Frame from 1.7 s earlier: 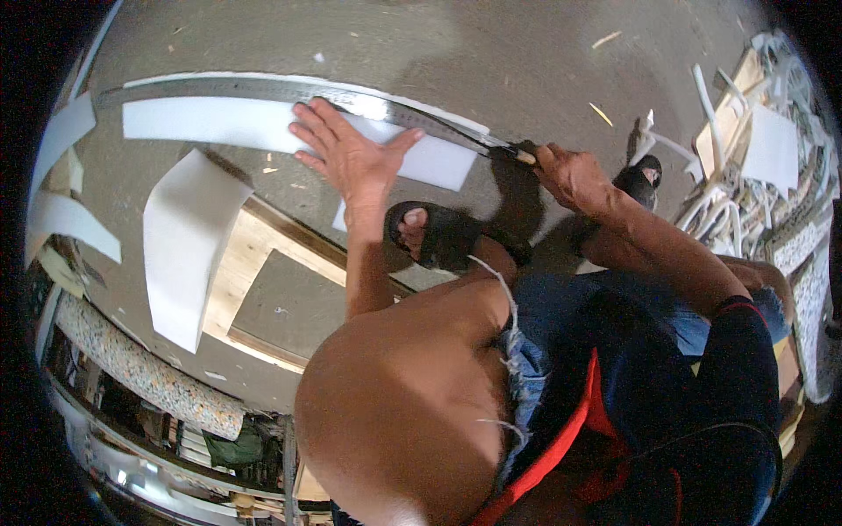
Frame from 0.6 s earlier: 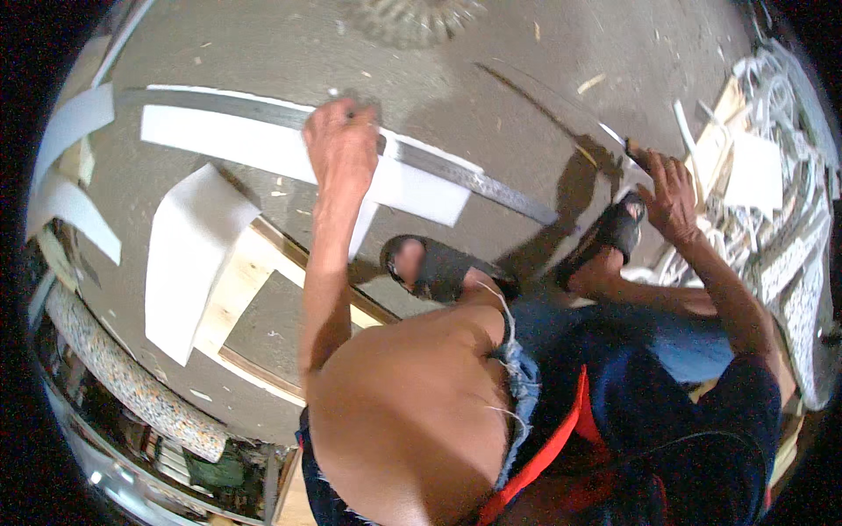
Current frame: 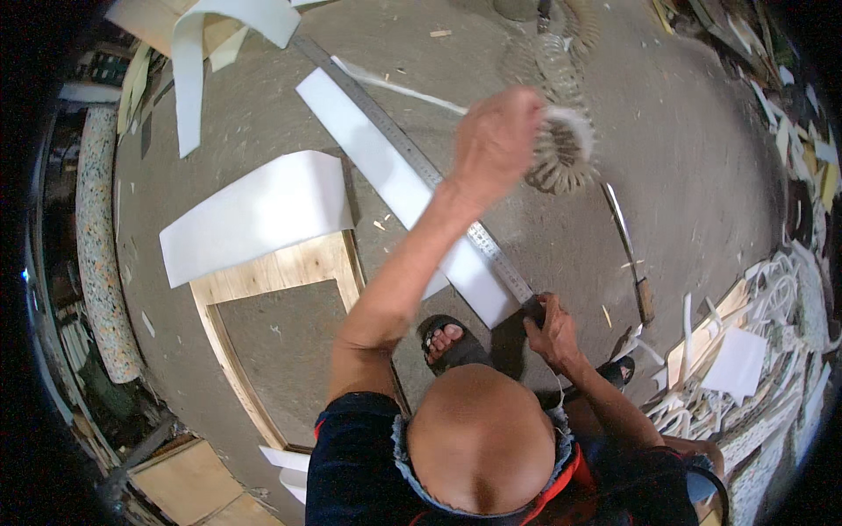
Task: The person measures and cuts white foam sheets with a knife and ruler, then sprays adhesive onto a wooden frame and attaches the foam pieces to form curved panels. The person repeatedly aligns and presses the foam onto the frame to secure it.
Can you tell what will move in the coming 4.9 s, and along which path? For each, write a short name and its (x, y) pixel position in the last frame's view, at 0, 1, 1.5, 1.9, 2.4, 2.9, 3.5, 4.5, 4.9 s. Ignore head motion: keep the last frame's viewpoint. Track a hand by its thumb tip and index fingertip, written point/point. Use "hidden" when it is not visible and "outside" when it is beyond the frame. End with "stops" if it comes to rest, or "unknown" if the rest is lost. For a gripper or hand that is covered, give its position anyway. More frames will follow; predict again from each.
long steel ruler: (424, 168) (695, 193) (652, 77) stops
long white foam strip: (401, 191) (401, 191) (407, 175) (425, 87) outside (413, 6) stops
thin white foam offcut: (428, 97) (310, 441) stops
wooden frame with white foam panels: (283, 335) (283, 335) (283, 335) (283, 335) (283, 335) (287, 346) (242, 389) (185, 369) (188, 414)
metal spray gun with coiled hose: (526, 8) (526, 8) (526, 8) (526, 8) (526, 8) (526, 8) (526, 8) (526, 8) outside
left hand: (542, 128)/(537, 126) (386, 358)/(377, 361) (337, 283)/(349, 299) (318, 306)/(333, 318) (264, 376)/(242, 390) (258, 377)/(244, 381) (216, 459)/(200, 467) (175, 503)/(160, 521) outside
right hand: (526, 321)/(540, 303) (681, 209)/(697, 219) (447, 210)/(466, 178) (463, 74)/(467, 58) outside (284, 196)/(275, 148) (339, 122)/(346, 140) (540, 7)/(573, 4) outside

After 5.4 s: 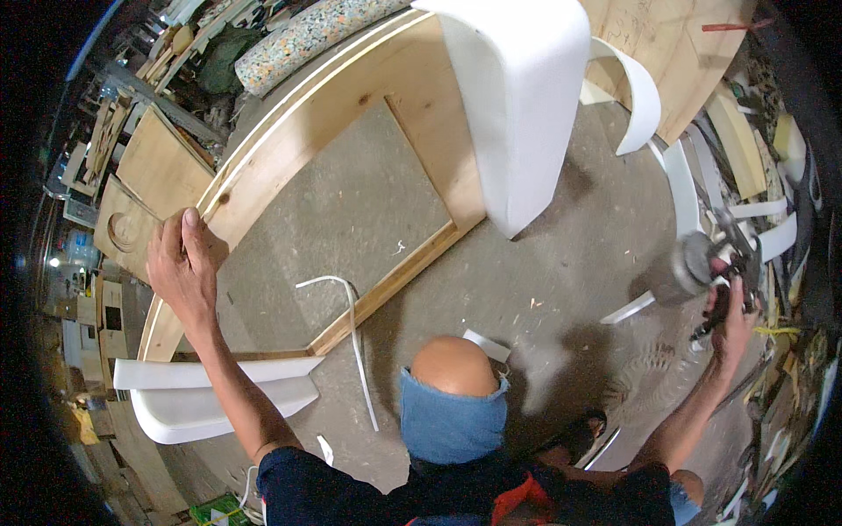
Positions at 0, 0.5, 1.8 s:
metal spray gun with coiled hose: (710, 260) (444, 223) (449, 232)
left hand: (187, 212)/(187, 215) (191, 198)/(192, 207) (199, 194)/(194, 207)
right hand: (734, 277)/(722, 273) (483, 227)/(449, 226) (477, 222)/(467, 237)

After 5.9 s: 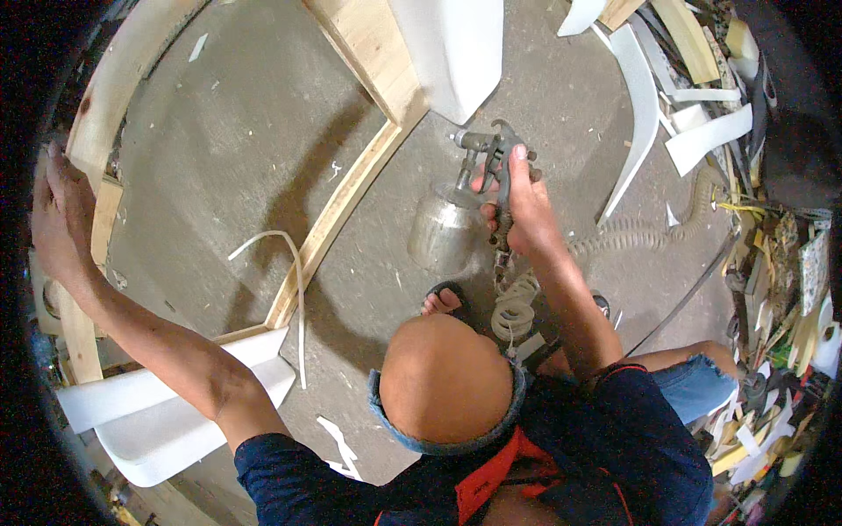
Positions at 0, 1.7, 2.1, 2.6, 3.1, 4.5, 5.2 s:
wooden frame with white foam panels: (230, 178) (216, 147) (255, 127) (266, 133) (234, 101) (217, 104) (168, 348)
metal spray gun with coiled hose: (467, 197) (490, 178) (620, 142) (713, 181) hidden hidden hidden
right hand: (523, 145)/(483, 169) (577, 129)/(513, 146) (726, 141)/(649, 110) (753, 174)/(732, 165) unknown

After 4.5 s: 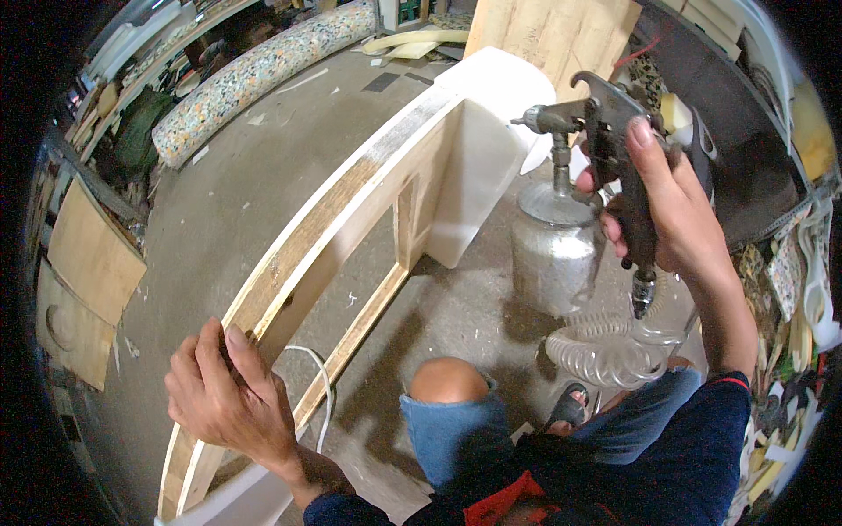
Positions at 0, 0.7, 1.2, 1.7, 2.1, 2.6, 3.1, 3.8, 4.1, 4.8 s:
wooden frame with white foam panels: (335, 270) (242, 403) (224, 459) (208, 431) (205, 430) (206, 443) (207, 448) (214, 440) (222, 424) (234, 421)
metal spray gun with coiled hose: (581, 197) hidden hidden hidden outside outside outside hidden (291, 442) (381, 357)
left hand: (230, 326)/(212, 322) (308, 337)/(265, 321) (184, 455)/(120, 447) outside/(180, 521) outside/(186, 520) (202, 523)/(187, 521) (201, 522)/(189, 520) outside unknown
right hand: (631, 110)/(590, 154) outside/(216, 411) unknown

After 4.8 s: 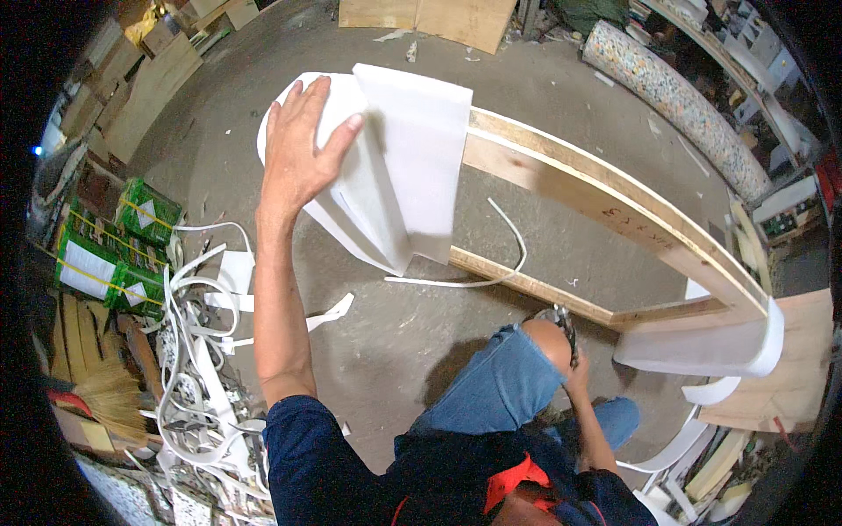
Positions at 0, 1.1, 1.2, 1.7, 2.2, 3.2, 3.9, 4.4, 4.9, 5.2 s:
wooden frame with white foam panels: (572, 237) (518, 216) (519, 216) (525, 206) (529, 207) (546, 217) (537, 218) (521, 215) (527, 213) (542, 218)
left hand: (354, 122)/(323, 82) (384, 160)/(345, 93) (383, 166)/(348, 94) (372, 180)/(362, 113) (375, 184)/(349, 121) (369, 182)/(353, 116) (372, 187)/(352, 116) (372, 190)/(357, 119) (376, 189)/(359, 116) (416, 200)/(393, 100)
right hand: (560, 353)/(565, 340) (405, 80)/(430, 68) (408, 79)/(434, 70) (420, 90)/(436, 84) (423, 93)/(438, 87) (449, 94)/(478, 104) (458, 106)/(475, 116) (412, 94)/(438, 107) (405, 93)/(432, 106) (404, 88)/(427, 102)

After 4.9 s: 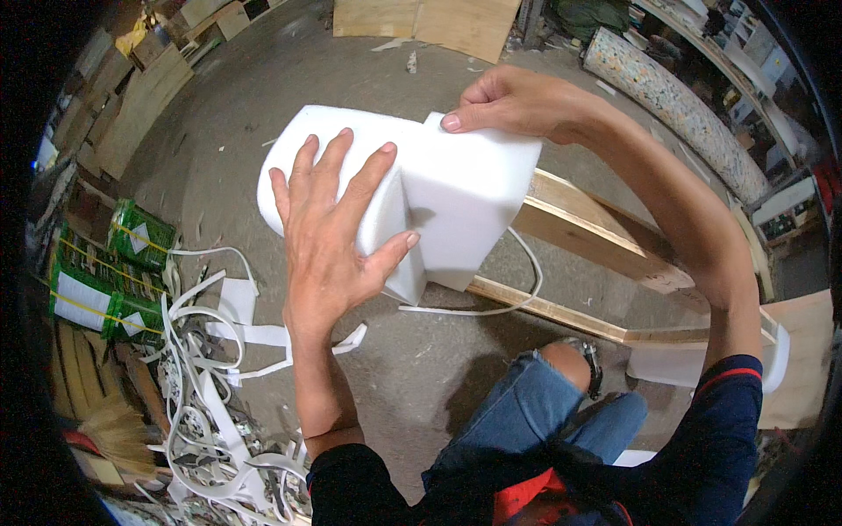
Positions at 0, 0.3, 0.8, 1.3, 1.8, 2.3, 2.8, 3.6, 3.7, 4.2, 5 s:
wooden frame with white foam panels: (579, 270) (590, 271) (595, 272) (599, 270) (595, 267) (597, 268) (579, 272) (610, 279) (609, 281) (576, 238) (590, 216)
left hand: (412, 242)/(391, 156) (461, 256)/(435, 140) (475, 250)/(471, 141) (477, 255)/(483, 143) (518, 264)/(518, 160) (382, 143)/(356, 84) (363, 153)/(356, 106) (323, 131)/(338, 93) (322, 130)/(337, 91) (416, 163)/(415, 128) (475, 100)/(465, 90)
right hand: (442, 126)/(468, 140) (439, 120)/(462, 134) (476, 142)/(498, 148) (483, 143)/(502, 154) (492, 129)/(513, 149) (499, 149)/(507, 79) (442, 246)/(452, 111) (452, 247)/(470, 127) (456, 250)/(471, 150) (708, 384)/(724, 351) outside

